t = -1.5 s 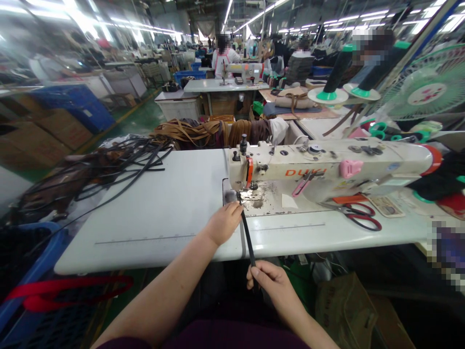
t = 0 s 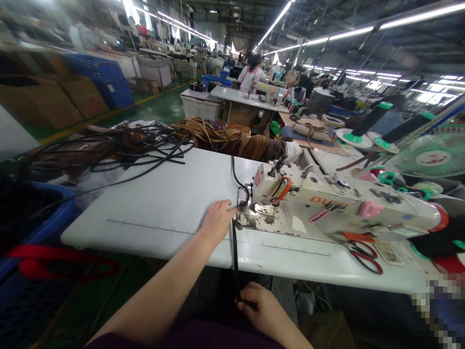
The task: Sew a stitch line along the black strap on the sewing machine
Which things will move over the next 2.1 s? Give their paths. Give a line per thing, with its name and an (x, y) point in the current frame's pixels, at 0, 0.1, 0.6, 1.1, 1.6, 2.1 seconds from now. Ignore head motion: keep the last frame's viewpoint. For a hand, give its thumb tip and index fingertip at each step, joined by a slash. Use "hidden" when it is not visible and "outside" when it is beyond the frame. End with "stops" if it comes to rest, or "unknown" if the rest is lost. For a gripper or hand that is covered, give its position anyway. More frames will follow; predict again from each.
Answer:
black strap: (235, 247) (235, 247) (236, 247) (236, 247) (235, 246) (225, 246)
left hand: (226, 214)/(235, 213) (228, 217)/(235, 217) (234, 221)/(241, 223) (240, 223)/(253, 216) (246, 205)/(248, 198) (233, 204)/(239, 195)
right hand: (238, 303)/(235, 310) (241, 306)/(238, 313) (224, 318)/(222, 321) (221, 321)/(220, 323) (215, 312)/(216, 316) (229, 310)/(227, 314)

